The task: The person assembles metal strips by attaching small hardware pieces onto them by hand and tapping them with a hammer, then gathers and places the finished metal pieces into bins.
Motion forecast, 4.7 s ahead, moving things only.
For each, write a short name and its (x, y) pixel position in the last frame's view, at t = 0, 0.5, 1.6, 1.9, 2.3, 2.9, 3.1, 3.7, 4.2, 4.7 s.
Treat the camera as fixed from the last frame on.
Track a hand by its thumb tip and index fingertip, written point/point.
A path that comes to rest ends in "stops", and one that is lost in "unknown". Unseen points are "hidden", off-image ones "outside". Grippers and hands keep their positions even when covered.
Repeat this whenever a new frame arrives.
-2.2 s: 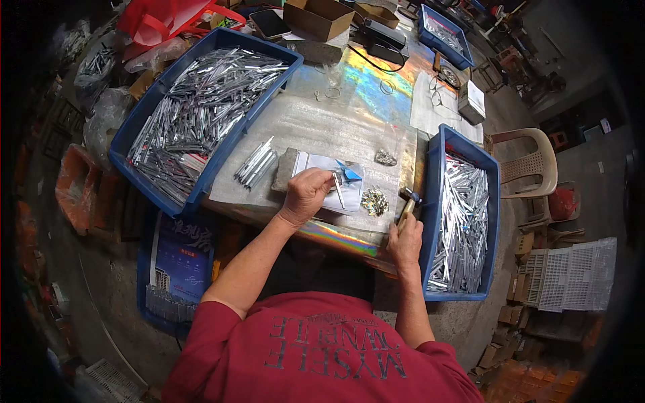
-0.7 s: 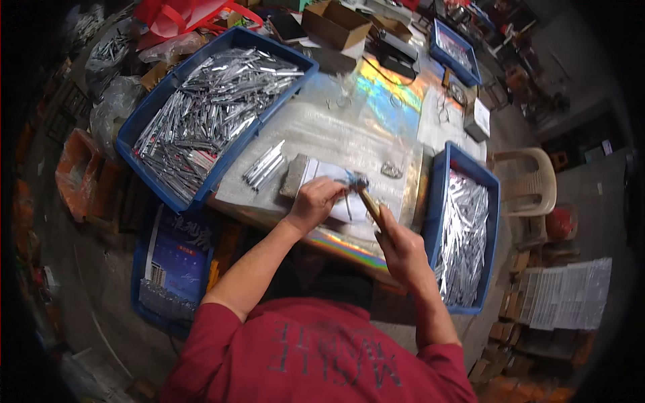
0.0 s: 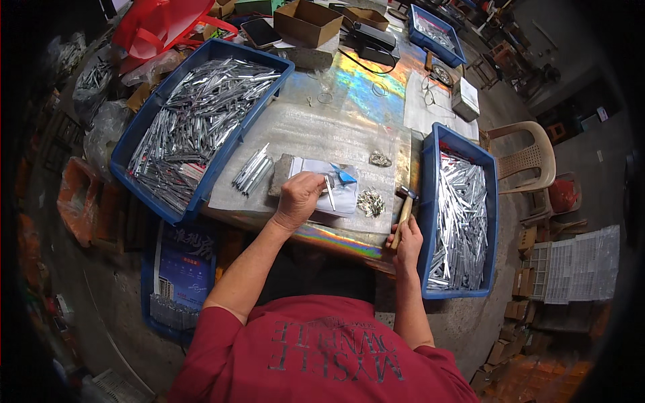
thin silver metal strip: (330, 192) (324, 191) (325, 190) (311, 182) (292, 171) (291, 175) (289, 175) (291, 173) (293, 173) (349, 233)
left hand: (325, 183)/(324, 180) (320, 180)/(318, 177) (321, 178)/(319, 177) (316, 176)/(314, 174) (296, 174)/(299, 180) (295, 182)/(297, 186) (294, 183)/(296, 187) (294, 184)/(294, 190) (295, 186)/(294, 191) (341, 235)/(341, 237)
right hand: (404, 222)/(407, 211) (394, 228)/(405, 217) (393, 225)/(407, 214) (392, 226)/(405, 216) (392, 226)/(406, 215) (392, 226)/(406, 215) (390, 226)/(404, 215) (386, 230)/(405, 218) (393, 228)/(399, 221) (355, 243)/(352, 225)

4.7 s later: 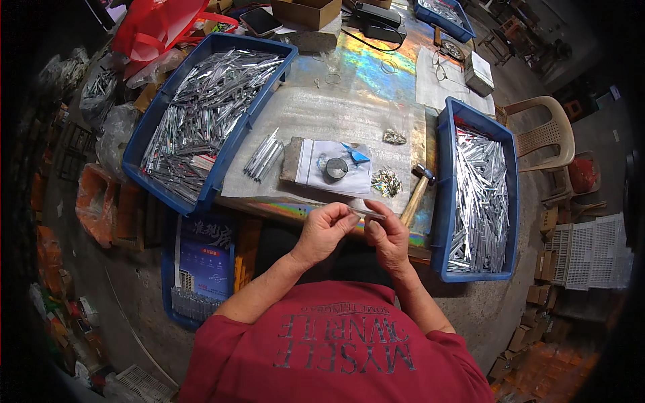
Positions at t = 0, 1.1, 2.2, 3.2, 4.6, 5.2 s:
thin silver metal strip: (364, 214) (354, 221) (263, 154) hidden hidden hidden
thin silver metal strip: hidden hidden hidden (202, 158) (326, 209) (327, 209)
left hand: (356, 216)/(356, 219) (347, 224)/(343, 222) (266, 168)/(258, 171) (200, 164)/(201, 166) (334, 223)/(335, 220) (334, 221)/(336, 221)
right hand: (371, 224)/(368, 206) (360, 219)/(361, 223) (371, 224)/(364, 217) (372, 228)/(365, 225) (391, 198)/(392, 196) (396, 194)/(398, 193)

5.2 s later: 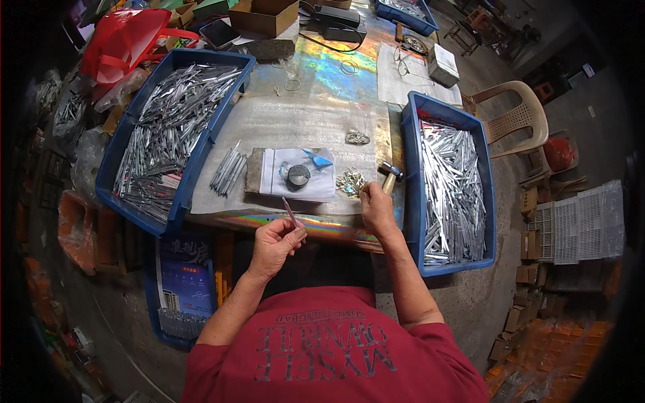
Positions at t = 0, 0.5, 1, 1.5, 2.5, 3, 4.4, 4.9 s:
thin silver metal strip: (293, 218) (309, 223) (308, 220) (319, 220) (274, 205) (280, 216) (280, 170) (298, 177)
small metal hardware piece: (361, 188) (326, 230) (312, 227) (324, 229) (303, 220) (306, 222) hidden hidden
left hand: (302, 229)/(304, 228) (318, 235)/(320, 233) (310, 236)/(309, 237) (319, 236)/(320, 235) (285, 210)/(290, 210) (293, 220)/(292, 216) (289, 172)/(289, 171) (299, 176)/(297, 174)
right hand: (364, 194)/(366, 193) (331, 220)/(330, 227) (317, 233)/(321, 230) (323, 232)/(327, 240) (309, 220)/(307, 229) (309, 221)/(308, 230) (333, 218)/(327, 220) (307, 183)/(312, 163)

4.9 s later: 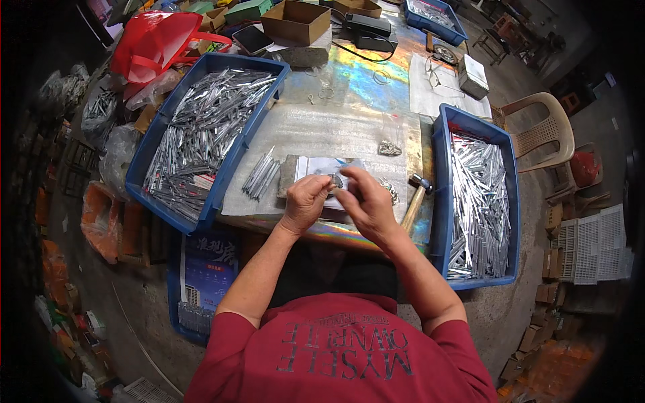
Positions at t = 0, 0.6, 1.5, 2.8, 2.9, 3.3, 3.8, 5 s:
wooden-handled hammer: (413, 206) (413, 206) (379, 200) (424, 202) (423, 205) (419, 205) (417, 211) (417, 211)
thin silver metal strip: (332, 185) (332, 188) (337, 195) (333, 184) (327, 181) (324, 194) (350, 237) (255, 176)
left hand: (332, 184)/(330, 182) (328, 183)/(329, 180) (334, 185)/(332, 180) (329, 172)/(328, 171) (326, 173)/(325, 171) (328, 191)/(330, 193) (352, 239)/(349, 232) (256, 187)/(251, 187)
right hand: (340, 191)/(346, 172) (333, 210)/(330, 194) (382, 232)/(385, 208) (425, 209)/(427, 196) (423, 211)/(426, 199) (407, 227)/(419, 214) (350, 243)/(353, 233) (369, 232)/(362, 229)

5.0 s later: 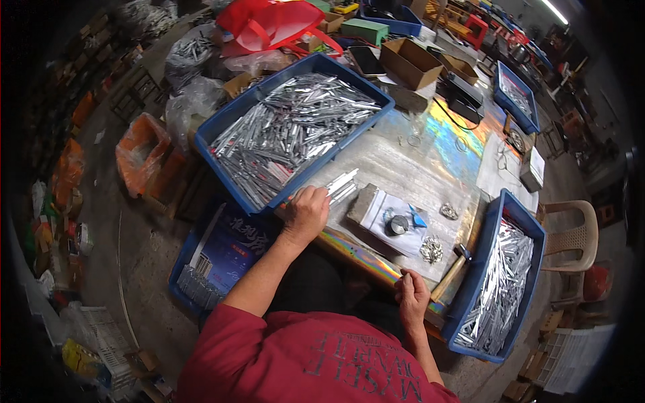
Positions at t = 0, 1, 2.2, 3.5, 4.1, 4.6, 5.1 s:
thin silver metal strip: hidden (279, 166) (375, 252) (376, 255) (378, 256) (380, 259) (389, 263)
small metal hardware piece: hidden hidden hidden hidden (429, 258) (429, 261) (396, 270)
left hand: (327, 197)/(323, 195) (275, 168)/(276, 163) (382, 262)/(383, 262) (381, 264)/(381, 265) (383, 265)/(385, 266) (386, 268)/(387, 268) (395, 272)/(397, 274)
right hand: (408, 276)/(402, 271) (402, 279)/(395, 278) (409, 271)/(409, 270) (425, 261)/(427, 258) (431, 261)/(430, 256) (432, 264)/(430, 264) (401, 271)/(397, 274)

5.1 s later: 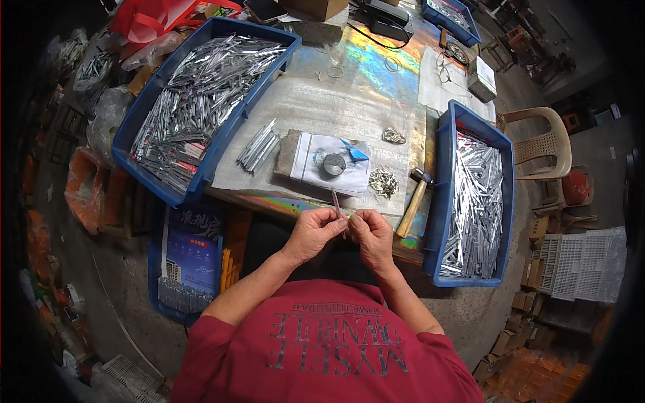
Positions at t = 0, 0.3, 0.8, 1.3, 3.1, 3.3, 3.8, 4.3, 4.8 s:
wooden-handled hammer: (414, 203) (414, 203) (414, 203) (414, 203) (414, 203) (414, 203) (414, 203) (416, 197) (381, 187)
thin silver metal strip: (338, 211) (335, 213) (318, 200) (317, 200) (333, 163) (338, 161) (335, 170) (337, 179) (339, 179)
left hand: (346, 219)/(350, 221) (342, 220)/(346, 222) (327, 205)/(329, 205) (327, 203)/(328, 205) (331, 160)/(327, 159) (336, 163)/(332, 161) (331, 160)/(331, 159) (336, 165)/(332, 162) (337, 165)/(334, 163)
right hand: (354, 216)/(351, 220) (349, 218)/(348, 220) (350, 218)/(347, 228) (346, 217)/(341, 227) (372, 199)/(365, 201) (352, 160)/(354, 154) (337, 190)/(334, 174) (408, 212)/(424, 198) (385, 218)/(393, 189)

